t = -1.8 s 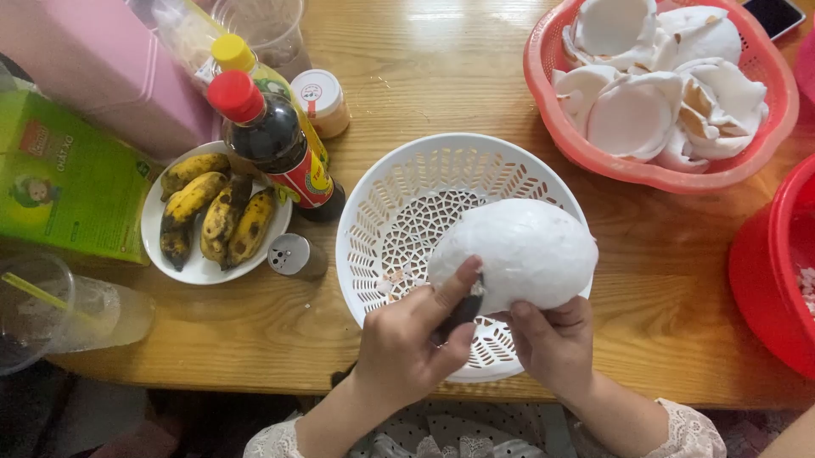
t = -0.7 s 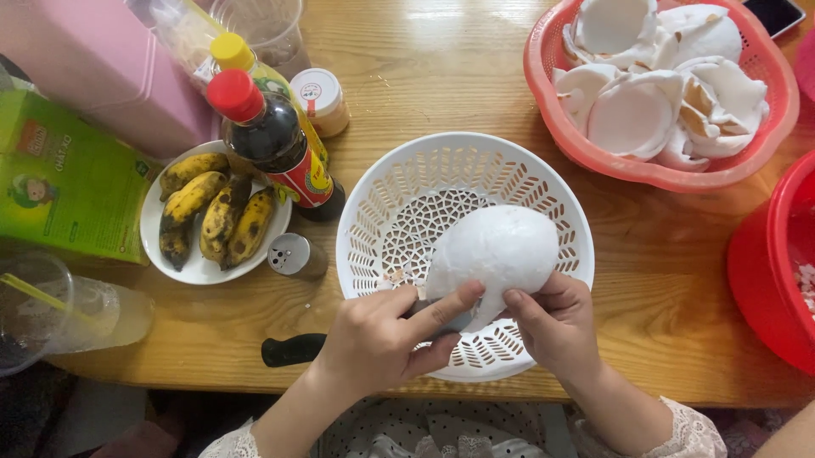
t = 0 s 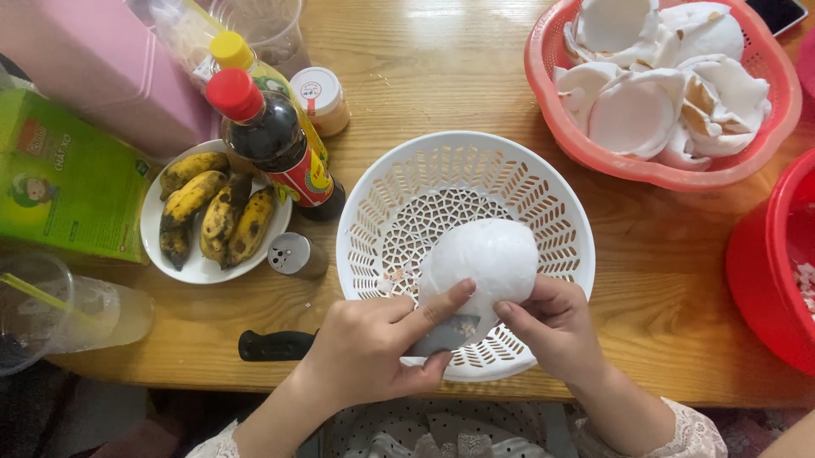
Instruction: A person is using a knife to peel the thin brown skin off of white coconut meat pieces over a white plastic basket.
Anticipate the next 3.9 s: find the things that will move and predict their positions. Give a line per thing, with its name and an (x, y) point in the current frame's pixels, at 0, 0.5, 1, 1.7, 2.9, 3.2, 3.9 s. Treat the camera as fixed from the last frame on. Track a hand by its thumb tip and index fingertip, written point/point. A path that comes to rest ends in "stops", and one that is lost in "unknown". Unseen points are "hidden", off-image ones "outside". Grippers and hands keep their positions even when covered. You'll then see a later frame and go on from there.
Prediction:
large white coconut meat piece: (480, 270) (480, 266) (500, 257) (515, 258) (504, 241) (505, 241) (494, 258)
black-handled knife: (407, 338) (416, 327) (443, 345) (449, 347) (393, 322) (426, 346) (404, 340)
left hand: (443, 347)/(468, 287) (448, 329)/(461, 277) (479, 344)/(447, 268) (483, 354)/(464, 266) (418, 319)/(401, 250) (466, 348)/(454, 281) (432, 356)/(414, 261)
right hand: (499, 308)/(490, 293) (495, 305)/(485, 291) (497, 318)/(498, 292) (502, 315)/(503, 309) (547, 255)/(538, 232) (553, 255)/(542, 226) (543, 265)/(527, 235)

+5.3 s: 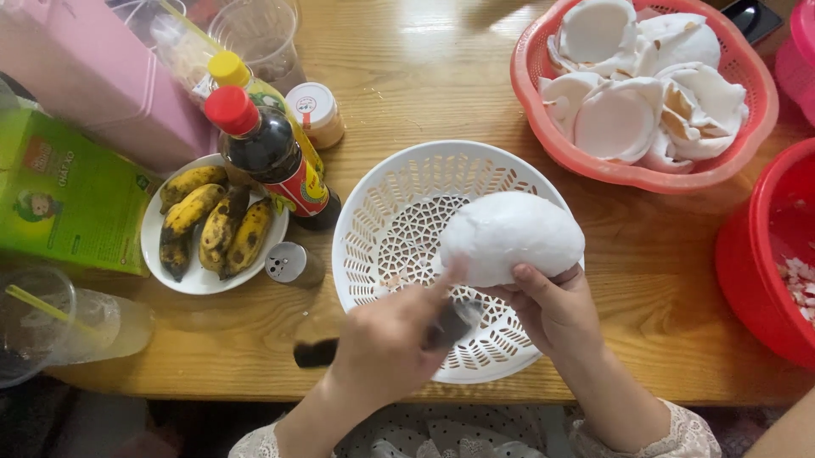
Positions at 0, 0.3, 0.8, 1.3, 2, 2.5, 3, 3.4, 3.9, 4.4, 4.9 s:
large white coconut meat piece: (512, 238) (513, 237) (507, 248) (512, 249) (497, 253) (463, 276) (470, 289) (457, 276) (455, 281) (444, 289) (438, 279)
black-handled knife: (425, 332) (426, 342) (425, 327) (429, 331) (389, 301) (366, 313) (367, 328) (390, 336) (407, 332) (389, 340) (371, 329)
left hand: (456, 317)/(456, 267) (478, 357)/(476, 290) (466, 326)/(461, 269) (467, 336)/(468, 274) (401, 311)/(418, 246) (417, 319)/(375, 215) (415, 346)/(391, 251) (418, 344)/(410, 270) (445, 329)/(448, 277) (424, 351)/(407, 263) (408, 329)/(416, 270)
right hand: (517, 270)/(522, 224) (525, 264)/(521, 225) (519, 278)/(517, 236) (526, 279)/(522, 236) (518, 281)/(514, 240) (476, 348)/(470, 304) (517, 322)/(497, 288) (472, 325)/(466, 311) (469, 331)/(459, 315) (462, 332)/(451, 323) (465, 326)/(447, 314)

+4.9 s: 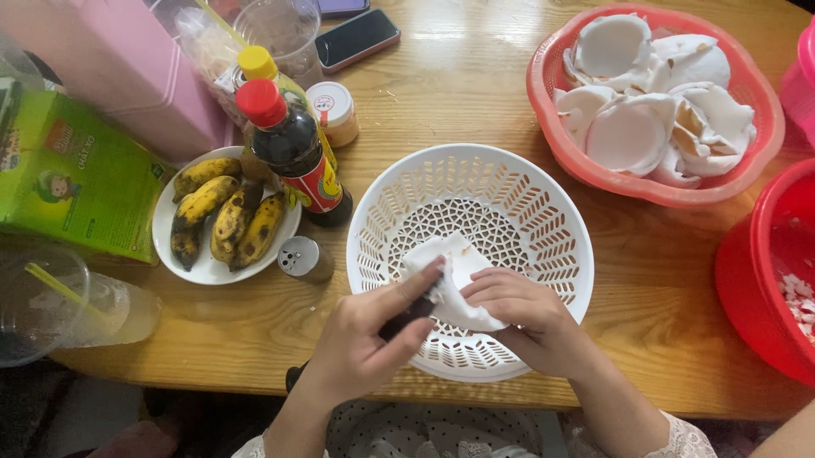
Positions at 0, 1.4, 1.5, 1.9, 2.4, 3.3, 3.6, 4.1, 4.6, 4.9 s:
large white coconut meat piece: (456, 279) (451, 268) (451, 267) (460, 275) (455, 298) (468, 272) (468, 272) (474, 265) stops
black-handled knife: (392, 323) (426, 331) (426, 330) (404, 309) (371, 307) (434, 337) (441, 335) (417, 329) (426, 335) (391, 303)
left hand: (428, 324)/(438, 268) (468, 337)/(462, 258) (469, 334)/(466, 260) (433, 308)/(449, 254) (420, 318)/(398, 229) (474, 338)/(460, 268) (476, 335)/(471, 269) (446, 329)/(464, 273) (462, 335)/(474, 277) (413, 308)/(419, 242)
right hand: (482, 325)/(463, 312) (481, 308)/(466, 292) (480, 307)/(469, 292) (474, 310)/(467, 289) (491, 326)/(473, 304) (493, 311)/(494, 282) (492, 316)/(496, 289) (494, 316)/(493, 294) (494, 317)/(490, 303) (503, 304)/(504, 273)

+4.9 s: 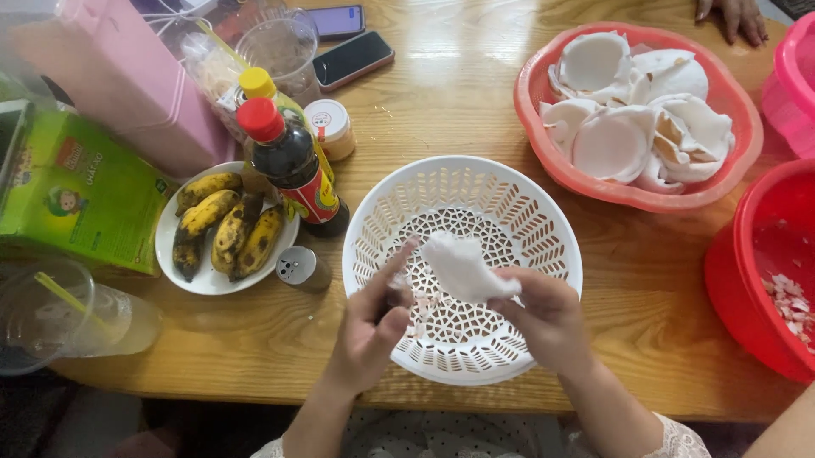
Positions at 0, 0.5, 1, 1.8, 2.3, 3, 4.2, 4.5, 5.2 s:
large white coconut meat piece: (465, 267) (467, 267) (465, 273) (492, 275) (495, 270) (475, 266) (504, 249) (504, 251) (494, 259)
black-handled knife: (385, 305) (398, 293) (394, 284) (380, 327) (400, 373) (381, 362) (450, 344) (452, 337) (429, 343)
left hand: (404, 309)/(412, 247) (456, 299)/(409, 220) (451, 287)/(427, 217) (372, 249)/(411, 248) (366, 339)/(437, 304) (397, 389)/(414, 322) (494, 345)/(489, 291) (492, 335)/(492, 286) (467, 356)/(458, 284)
right hand: (494, 307)/(494, 277) (493, 282)/(489, 257) (486, 283)/(479, 258) (540, 271)/(510, 239) (547, 243)/(511, 221) (523, 273)/(504, 241) (530, 270)/(532, 227) (530, 267)/(527, 224) (533, 269)/(522, 234)

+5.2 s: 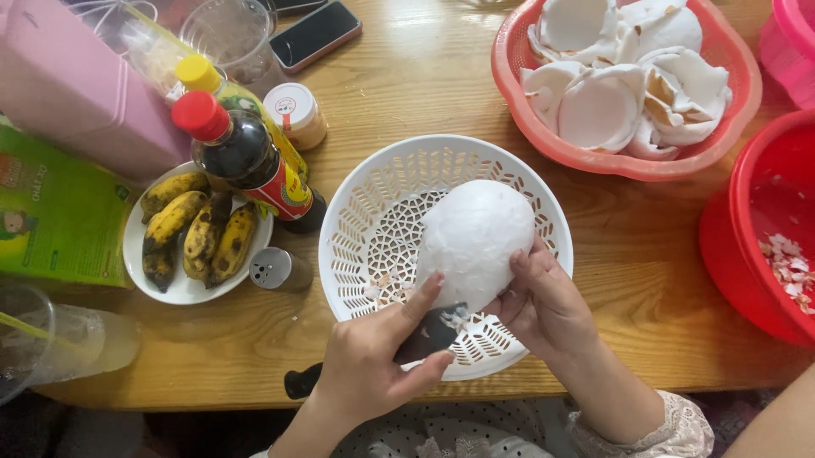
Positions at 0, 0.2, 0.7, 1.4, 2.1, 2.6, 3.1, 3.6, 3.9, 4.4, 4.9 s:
large white coconut meat piece: (475, 246) (474, 250) (473, 255) (467, 265) (467, 262) (470, 258) (471, 252) (476, 250) (467, 249) (457, 262) (424, 314)
black-handled knife: (407, 346) (407, 347) (394, 344) (392, 353) (394, 357) (395, 343) (409, 349) (403, 339) (401, 346) (378, 335) (327, 335)
left hand: (449, 354)/(434, 279) (454, 351)/(448, 287) (426, 357)/(431, 293) (443, 360)/(448, 309) (443, 367)/(440, 303) (444, 350)/(444, 299) (454, 355)/(433, 285) (438, 343)/(434, 282) (447, 351)/(423, 280) (408, 343)/(404, 274) (371, 320)/(357, 237)
right hand: (516, 256)/(504, 215) (514, 263)/(504, 222) (515, 273)/(508, 229) (509, 282)/(493, 229) (503, 293)/(493, 243) (499, 289)/(492, 232) (494, 301)/(496, 240) (493, 300)/(498, 237) (484, 309)/(486, 254) (476, 325)/(471, 289) (481, 332)/(450, 282)

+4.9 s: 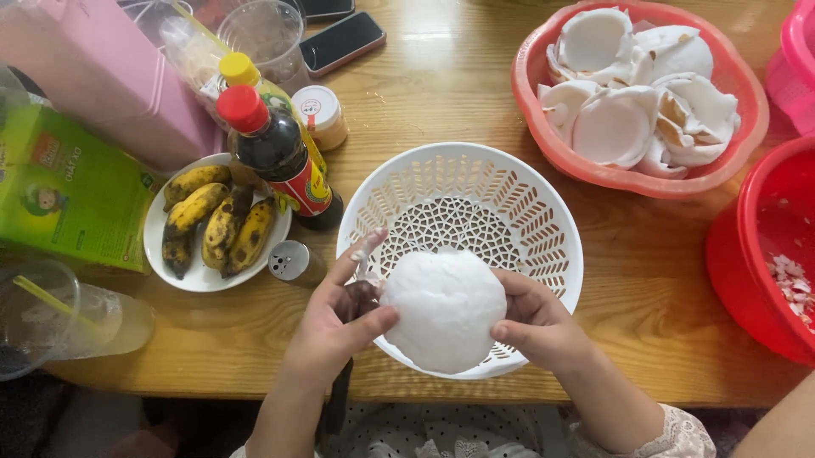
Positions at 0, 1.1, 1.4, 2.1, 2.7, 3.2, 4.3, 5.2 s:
large white coconut meat piece: (443, 309) (455, 270) (452, 270) (464, 283) (444, 280) (491, 271) (456, 277) (445, 275)
black-handled knife: (350, 323) (419, 358) (422, 349) (366, 325) (356, 339) (402, 355) (396, 323) (399, 313)
left hand: (394, 311)/(382, 232) (468, 372)/(454, 294) (472, 353)/(471, 291) (392, 313)/(393, 246) (412, 339)/(359, 254) (439, 396)/(413, 281) (448, 325)/(399, 235) (452, 340)/(457, 263)
right hand: (497, 329)/(468, 281) (481, 328)/(465, 301) (475, 331)/(464, 309) (519, 279)/(494, 241) (493, 312)/(481, 258) (543, 256)/(509, 230) (510, 288)/(487, 233) (465, 328)/(473, 317)

